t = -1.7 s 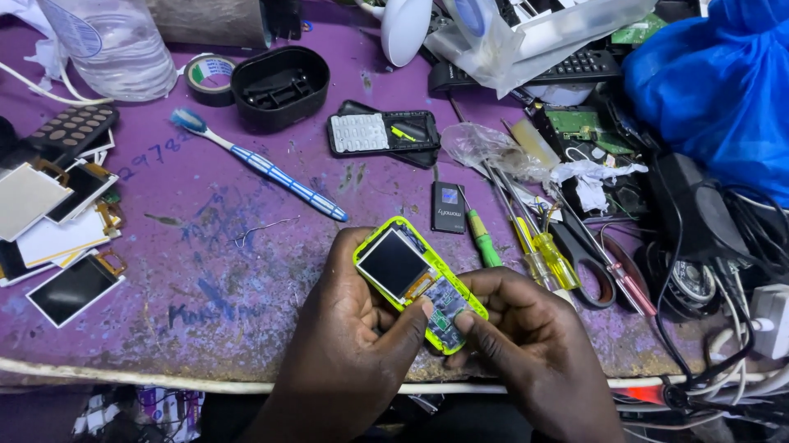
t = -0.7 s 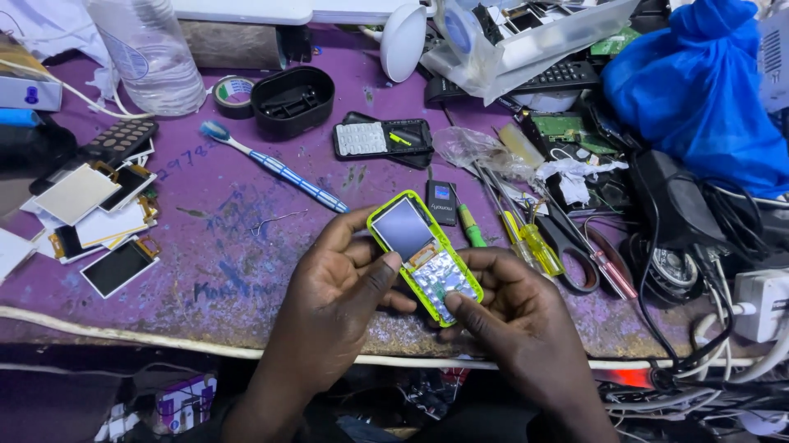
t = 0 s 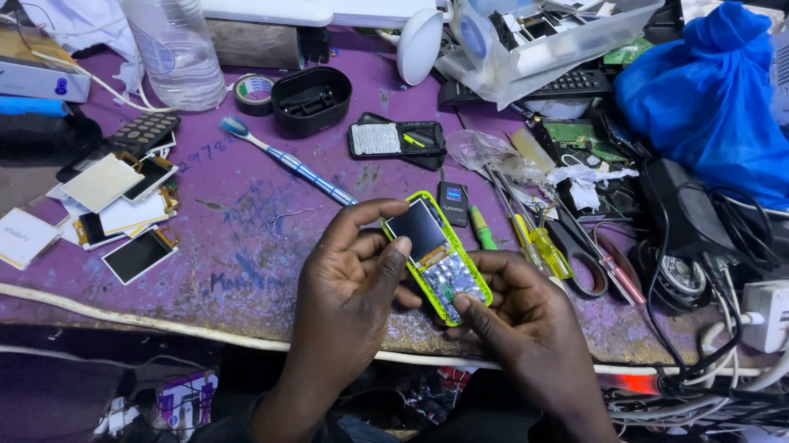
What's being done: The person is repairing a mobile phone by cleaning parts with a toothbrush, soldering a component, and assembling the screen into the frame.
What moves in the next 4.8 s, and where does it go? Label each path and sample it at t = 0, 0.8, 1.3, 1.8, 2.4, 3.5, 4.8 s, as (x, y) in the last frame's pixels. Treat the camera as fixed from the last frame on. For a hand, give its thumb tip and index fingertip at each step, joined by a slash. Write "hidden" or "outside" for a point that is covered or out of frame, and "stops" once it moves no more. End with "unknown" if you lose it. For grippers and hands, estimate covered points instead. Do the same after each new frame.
neon green phone frame: (436, 258) (434, 259) (402, 245) (373, 239) (359, 246) (369, 254) (401, 239)
phone circuit board with screen: (435, 258) (434, 258) (401, 243) (366, 233) hidden hidden (400, 239)
black phone battery: (454, 204) (454, 204) (454, 204) (449, 199) (445, 177) (375, 284) hidden
left hand: (410, 244)/(410, 210) (416, 236)/(388, 199) (392, 215)/(388, 179) (363, 203)/(387, 169) (364, 208)/(410, 186) (381, 202)/(430, 189) (389, 197)/(393, 166)
right hand: (456, 301)/(458, 268) (453, 305)/(453, 268) (401, 319)/(415, 255) (457, 225)/(443, 168) (459, 175)/(447, 164) (394, 273)/(396, 253) (420, 300)/(431, 236)

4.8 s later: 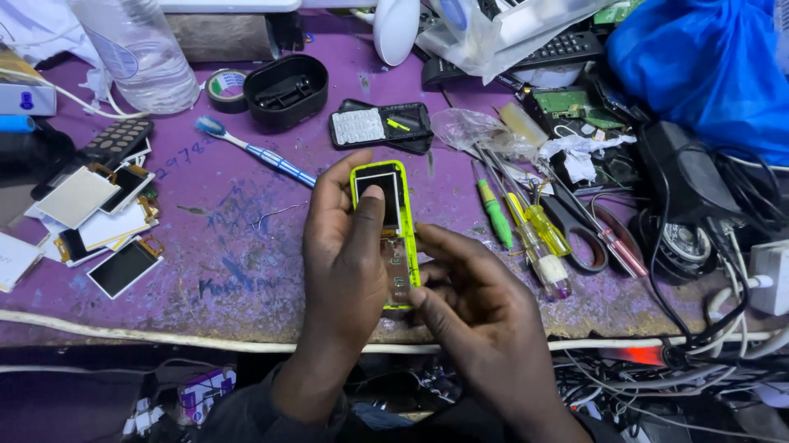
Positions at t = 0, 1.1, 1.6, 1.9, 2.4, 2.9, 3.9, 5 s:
neon green phone frame: (387, 235) (425, 230) (429, 237) stops
phone circuit board with screen: (386, 235) (428, 238) (431, 244) stops
left hand: (370, 191)/(373, 158) (427, 258)/(425, 246) (425, 265)/(419, 262) (424, 266)/(421, 258) (428, 266)/(418, 269) (428, 269)/(422, 267) (428, 268)/(422, 266) (429, 268)/(426, 261)
right hand: (411, 297)/(419, 229) (445, 252)/(443, 233) (449, 258)/(447, 242) (449, 261)/(449, 244) (449, 263)/(449, 246) (449, 263)/(449, 245) (448, 264)/(444, 243) (448, 265)/(441, 243)

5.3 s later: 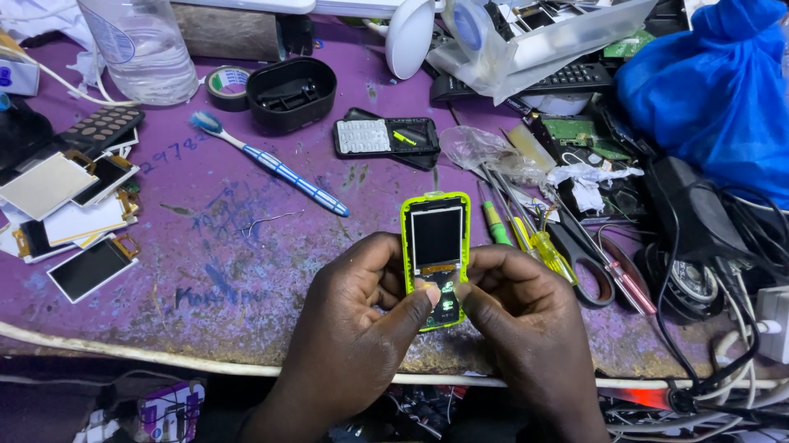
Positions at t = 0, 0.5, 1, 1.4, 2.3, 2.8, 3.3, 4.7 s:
neon green phone frame: (436, 261) (435, 261) (436, 261) (436, 261) (429, 249) (426, 264) (433, 266) (440, 277)
phone circuit board with screen: (438, 267) (438, 267) (438, 266) (438, 266) (427, 249) (421, 260) (430, 257) (432, 286)
left hand: (434, 288)/(435, 279) (437, 289)/(436, 279) (433, 289)/(436, 277) (433, 290)/(435, 279) (424, 266)/(434, 206) (421, 274)/(437, 194) (463, 299)/(474, 230) (480, 318)/(454, 242)
right hand: (454, 289)/(450, 266) (453, 288)/(449, 266) (454, 288)/(449, 267) (456, 289)/(451, 266) (451, 293)/(451, 247) (435, 311)/(447, 249) (443, 325)/(438, 270) (457, 323)/(471, 318)

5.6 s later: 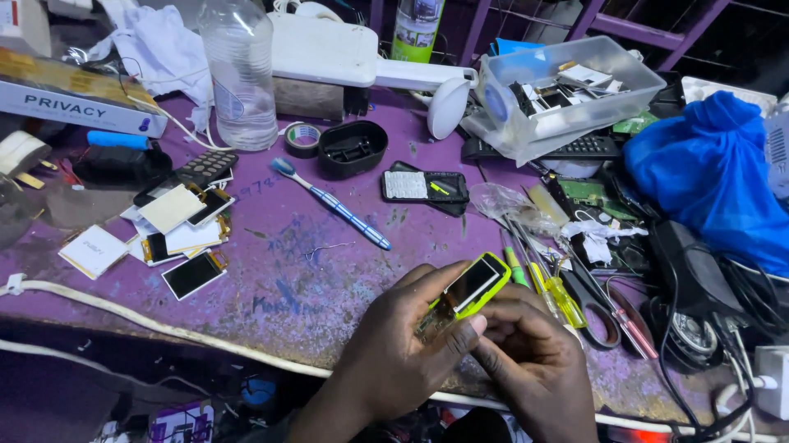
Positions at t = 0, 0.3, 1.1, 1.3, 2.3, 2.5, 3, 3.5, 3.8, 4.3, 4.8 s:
neon green phone frame: (466, 297) (433, 256) (481, 242) (479, 242) (513, 240) (514, 243) (511, 246) (496, 228) (486, 226) (482, 232) (484, 233)
phone circuit board with screen: (451, 306) (428, 255) (477, 240) (474, 244) (513, 235) (514, 238) (511, 242) (498, 225) (492, 223) (490, 233) (492, 234)
black phone battery: hidden (477, 313) hidden hidden (461, 288) stops
left hand: (481, 315)/(477, 259) (453, 274)/(453, 241) (515, 249)/(474, 223) (507, 244)/(468, 223) (496, 260)/(516, 237) (500, 267)/(516, 242) (500, 272)/(520, 244) (498, 258)/(505, 234) (495, 260)/(492, 240) (493, 272)/(489, 250) (497, 262)/(488, 255)
right hand: (473, 341)/(478, 315) (488, 317)/(502, 291) (468, 305)/(485, 285) (468, 307)/(487, 283) (536, 285)/(520, 266) (548, 284)/(525, 265) (550, 284)/(526, 261) (507, 289)/(528, 246) (496, 285)/(517, 243) (488, 289)/(509, 242) (488, 284)/(513, 236)

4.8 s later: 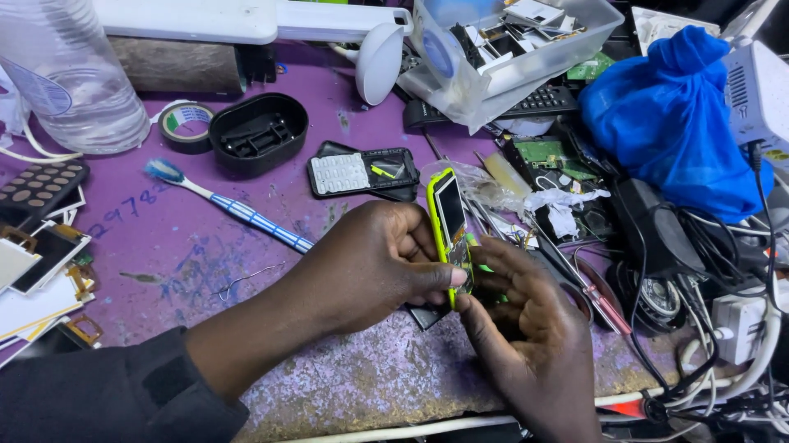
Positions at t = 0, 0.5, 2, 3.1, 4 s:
left hand: (467, 277)/(454, 266) (466, 279)/(455, 275) (456, 261)/(444, 268) (458, 271)/(457, 270) (463, 271)/(458, 266)

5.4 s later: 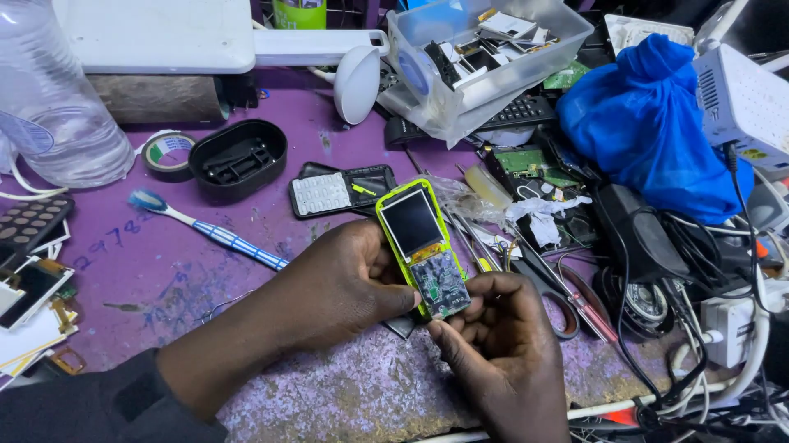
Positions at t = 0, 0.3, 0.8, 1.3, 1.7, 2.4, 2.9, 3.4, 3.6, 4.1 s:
neon green phone frame: (419, 249) (436, 248) (438, 253) (428, 282) (381, 337) (348, 358) (342, 355) (324, 375) (326, 382) (268, 340)
phone circuit board with screen: (427, 253) (427, 262) (413, 295) (394, 322) (337, 363) (311, 403) (308, 402) (294, 411) (296, 419) (217, 375)
left hand: (417, 300)/(443, 266) (429, 303)/(449, 257) (429, 311)/(435, 277) (378, 371)/(396, 269) (333, 406)/(312, 281) (287, 423)/(311, 339) (316, 438)/(316, 320) (334, 419)/(340, 328) (339, 419)/(344, 339) (252, 393)/(272, 297)
right hand: (436, 328)/(470, 289) (455, 321)/(475, 310) (451, 347)/(451, 303) (437, 352)/(438, 311) (393, 404)/(384, 348) (379, 429)/(355, 339) (369, 437)/(344, 369) (349, 430)/(339, 344) (360, 419)/(342, 349) (319, 375)/(311, 362)

